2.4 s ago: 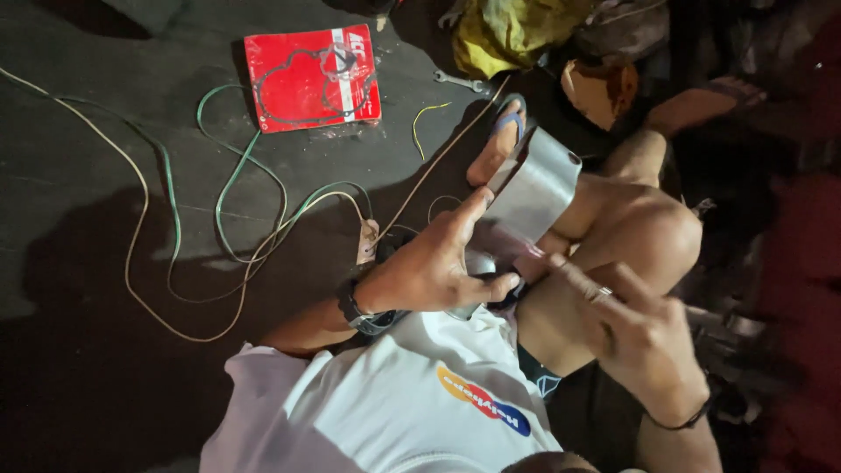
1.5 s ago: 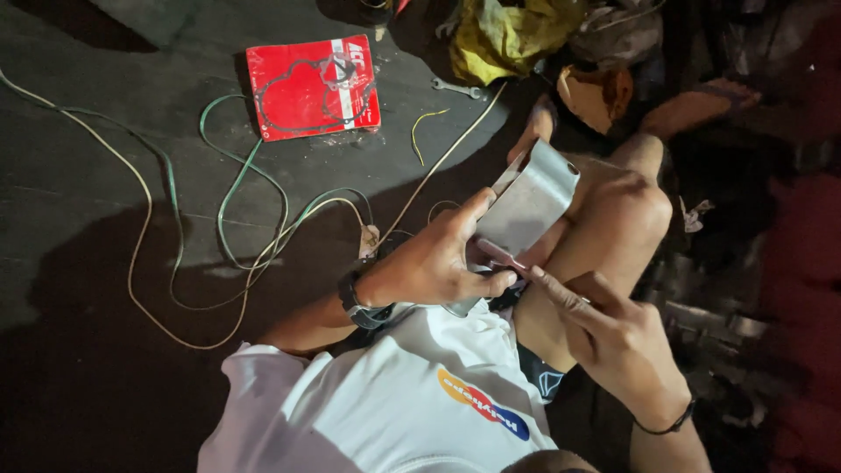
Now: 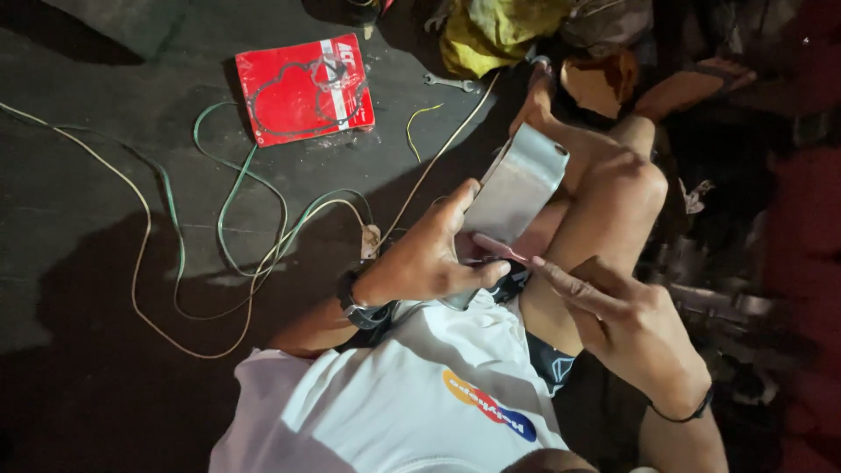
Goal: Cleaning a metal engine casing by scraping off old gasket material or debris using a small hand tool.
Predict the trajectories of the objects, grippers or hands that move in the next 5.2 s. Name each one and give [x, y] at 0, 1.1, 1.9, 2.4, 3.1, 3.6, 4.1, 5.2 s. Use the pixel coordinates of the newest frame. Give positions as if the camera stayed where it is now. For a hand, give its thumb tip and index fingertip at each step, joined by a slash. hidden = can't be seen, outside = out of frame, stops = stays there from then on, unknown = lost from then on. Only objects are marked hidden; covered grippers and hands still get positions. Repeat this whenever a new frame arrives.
pink toothbrush: [516, 258] [543, 227] [538, 231] [556, 201] [522, 240] [529, 231] [544, 217] [543, 220]
left hand: [497, 273]/[490, 193] [496, 262]/[477, 177] [500, 266]/[493, 190] [487, 271]/[461, 183] [494, 272]/[479, 190] [495, 271]/[485, 198] [496, 271]/[488, 201] [488, 269]/[475, 190]
right hand: [585, 301]/[549, 259] [594, 275]/[564, 239] [598, 294]/[554, 249] [600, 269]/[572, 233] [595, 285]/[561, 252] [590, 280]/[556, 241] [601, 288]/[564, 251] [595, 284]/[555, 241]

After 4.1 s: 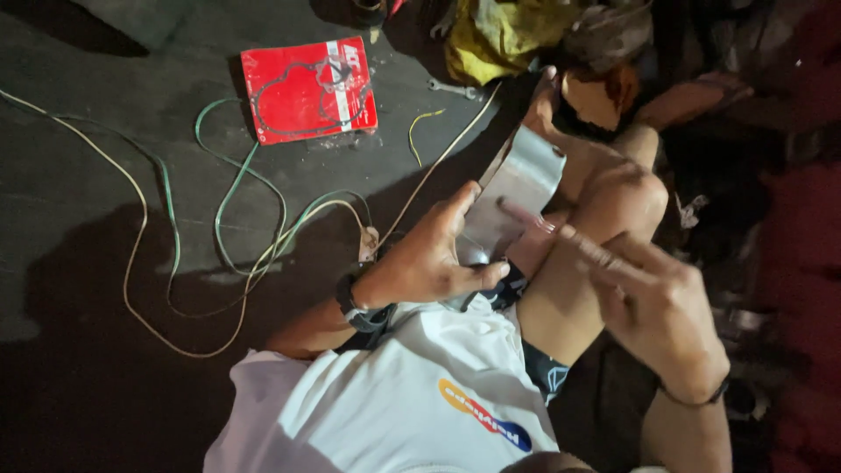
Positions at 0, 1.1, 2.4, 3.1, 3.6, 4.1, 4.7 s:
pink toothbrush: [547, 226] [545, 229] [520, 246] [527, 245] [553, 221] [526, 240] [536, 235]
left hand: [498, 278]/[492, 209] [490, 276]/[479, 197] [491, 275]/[473, 194] [493, 274]/[483, 191] [490, 277]/[468, 192] [492, 274]/[478, 191] [492, 269]/[482, 194]
right hand: [602, 298]/[566, 260] [596, 294]/[557, 250] [593, 294]/[554, 256] [590, 305]/[564, 279] [609, 298]/[567, 243] [588, 286]/[548, 245] [588, 281]/[555, 246]

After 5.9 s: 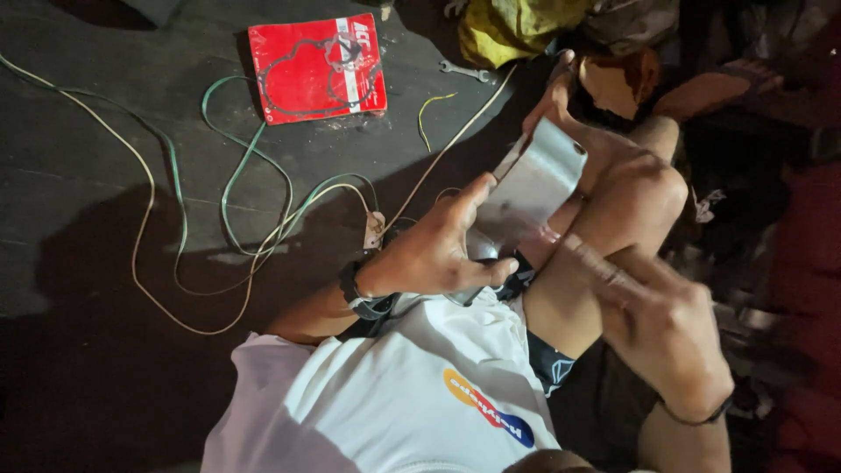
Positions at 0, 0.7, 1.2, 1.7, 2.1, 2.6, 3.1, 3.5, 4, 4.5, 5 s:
pink toothbrush: [549, 235] [546, 246] [544, 249] [557, 231] [541, 239] [519, 240] [532, 242] [558, 219] [541, 240] [544, 228] [566, 223]
left hand: [506, 272]/[496, 185] [505, 271]/[496, 184] [510, 263]/[501, 185] [504, 258]/[489, 171] [506, 261]/[504, 177] [499, 251]/[503, 168] [504, 251]/[501, 176] [505, 253]/[499, 172] [506, 257]/[503, 180] [506, 255]/[512, 179] [507, 258]/[499, 178]
right hand: [599, 292]/[570, 247] [610, 290]/[575, 253] [601, 296]/[571, 256] [601, 289]/[569, 243] [601, 296]/[576, 265] [592, 300]/[558, 257] [596, 298]/[567, 244] [607, 269]/[581, 230] [605, 287]/[568, 247] [597, 281]/[563, 242] [610, 279]/[580, 239]

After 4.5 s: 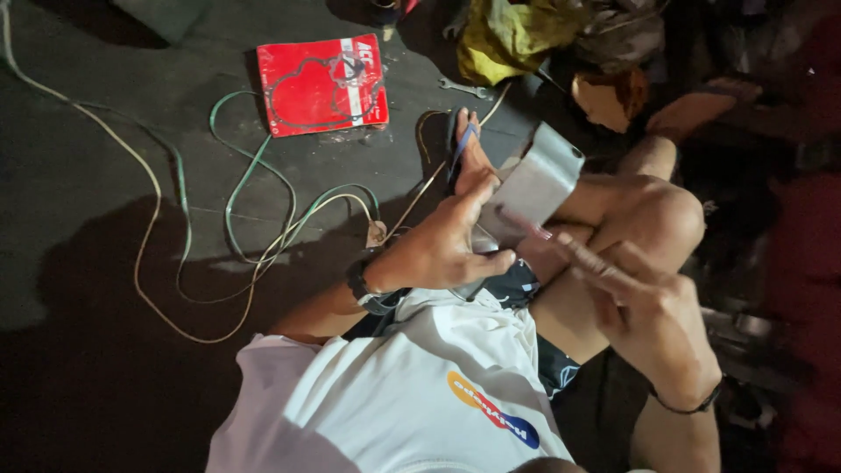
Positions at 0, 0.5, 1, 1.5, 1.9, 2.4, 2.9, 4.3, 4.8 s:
pink toothbrush: [543, 234] [565, 229] [543, 242] [521, 251] [582, 213] [559, 238] [519, 257] [535, 242] [579, 219]
right hand: [594, 287]/[562, 247] [608, 285]/[578, 245] [603, 290]/[569, 247] [582, 308]/[551, 261] [608, 288]/[582, 239] [603, 289]/[579, 242] [577, 307]/[545, 258] [586, 294]/[553, 251] [621, 305]/[599, 278]

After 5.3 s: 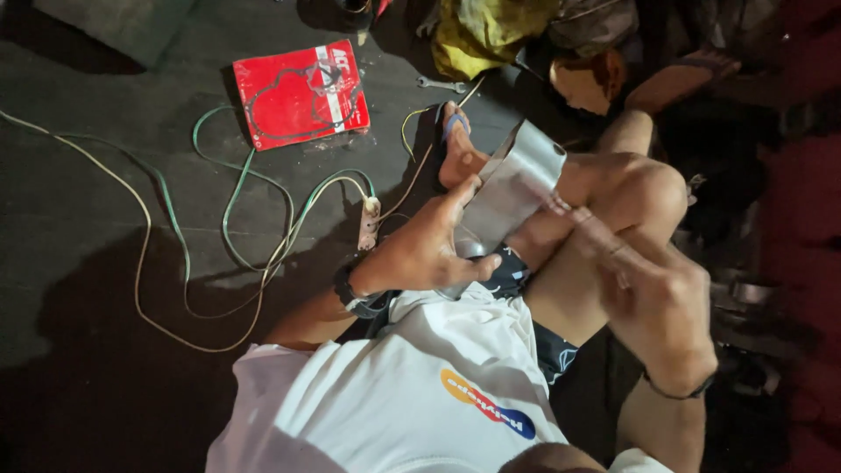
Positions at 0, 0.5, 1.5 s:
pink toothbrush: [560, 206] [521, 230] [522, 236]
right hand: [598, 268]/[569, 220] [585, 283]/[548, 242] [588, 282]/[546, 236]

